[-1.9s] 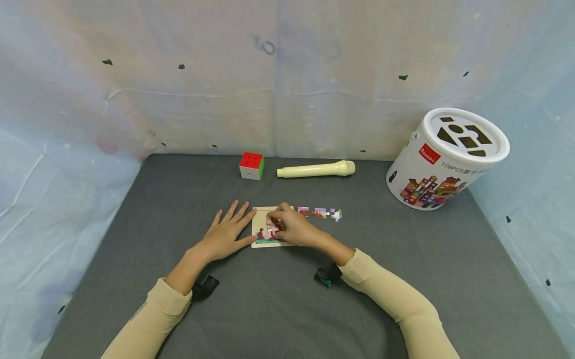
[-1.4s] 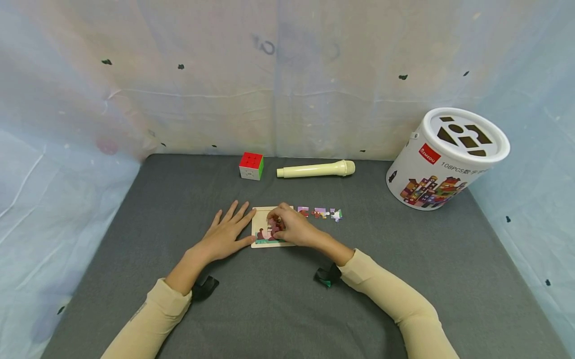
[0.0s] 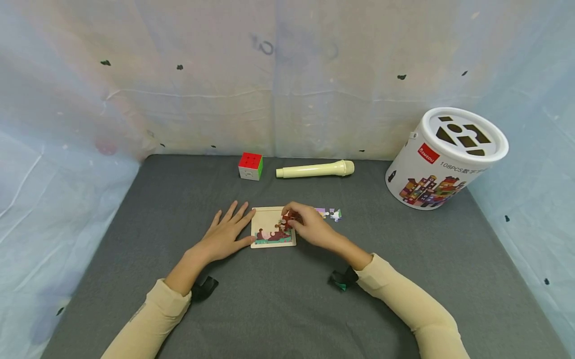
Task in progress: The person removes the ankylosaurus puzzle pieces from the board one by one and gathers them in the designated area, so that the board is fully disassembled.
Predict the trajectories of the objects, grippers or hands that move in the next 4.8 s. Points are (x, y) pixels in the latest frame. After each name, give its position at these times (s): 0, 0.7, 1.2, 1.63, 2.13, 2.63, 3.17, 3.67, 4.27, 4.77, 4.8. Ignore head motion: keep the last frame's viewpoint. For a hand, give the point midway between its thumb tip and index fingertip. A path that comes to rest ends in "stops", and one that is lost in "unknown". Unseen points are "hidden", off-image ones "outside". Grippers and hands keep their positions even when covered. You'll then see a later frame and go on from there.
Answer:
dark red dinosaur body puzzle piece: (287, 220) (316, 221) (319, 222) (320, 223) stops
right hand: (280, 219) (310, 219) (312, 223) (312, 225) stops

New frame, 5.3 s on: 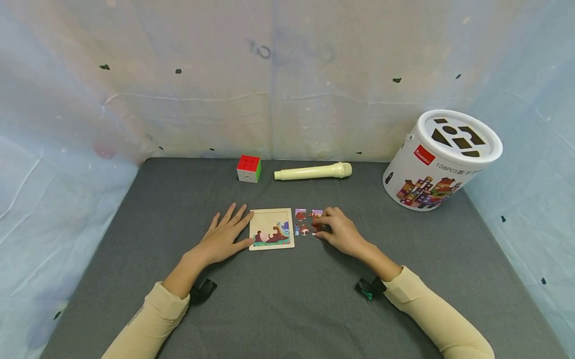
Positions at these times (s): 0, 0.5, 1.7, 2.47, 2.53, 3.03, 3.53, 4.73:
purple and blue dinosaur tail puzzle piece: (283, 228) (283, 228) (283, 228) (284, 227) (284, 227) (284, 226) (282, 225) (307, 222)
right hand: (310, 230) (310, 231) (277, 228) (276, 228) (276, 228) (276, 229) (274, 230) (299, 222)

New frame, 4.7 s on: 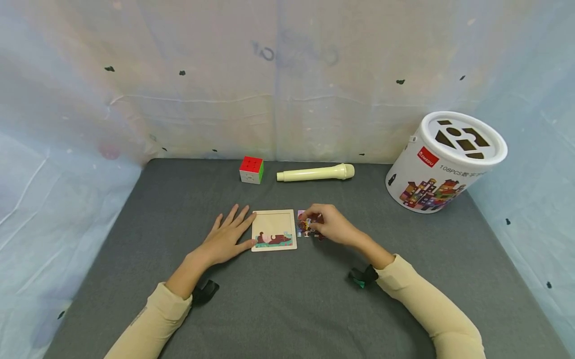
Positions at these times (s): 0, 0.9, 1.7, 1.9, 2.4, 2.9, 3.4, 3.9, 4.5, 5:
purple and blue dinosaur tail puzzle piece: (309, 223) (340, 228) (340, 228) (341, 229) stops
right hand: (302, 223) (332, 232) (329, 232) (329, 232) (329, 233) (329, 234) (313, 227) (262, 234) (254, 238) (254, 241)

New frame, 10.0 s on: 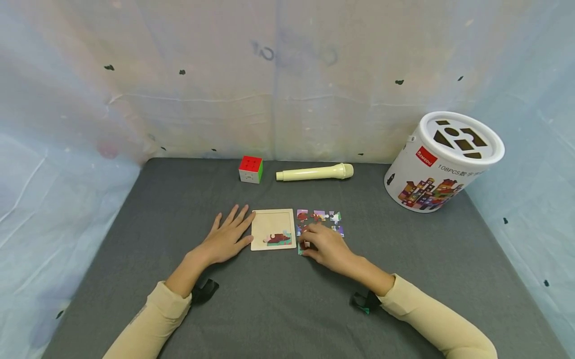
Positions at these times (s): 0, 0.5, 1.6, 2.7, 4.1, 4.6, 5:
pink, red and green edge puzzle piece: (272, 239) (272, 239) (272, 239) (271, 240) (273, 239) (283, 237) (305, 237)
right hand: (297, 251) (296, 252) (274, 241) (266, 242) (268, 239) (279, 233) (300, 236)

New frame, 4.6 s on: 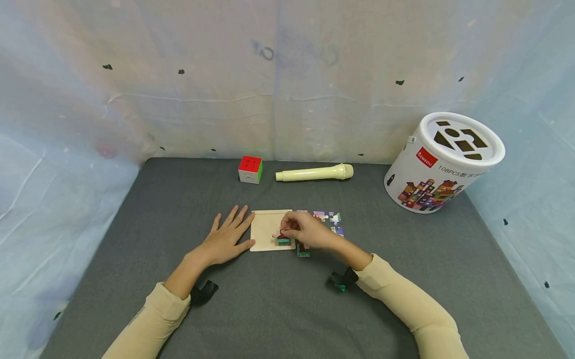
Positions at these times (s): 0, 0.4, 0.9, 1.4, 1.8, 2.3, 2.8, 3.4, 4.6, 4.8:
pink, red and green edge puzzle piece: (282, 238) (305, 238) (319, 247) (320, 247) (320, 248) (320, 248) (320, 249) (320, 250) hidden hidden
right hand: (278, 234) (299, 236) (315, 245) (314, 249) (313, 250) (313, 251) (314, 252) (314, 250) (277, 242) (277, 242)

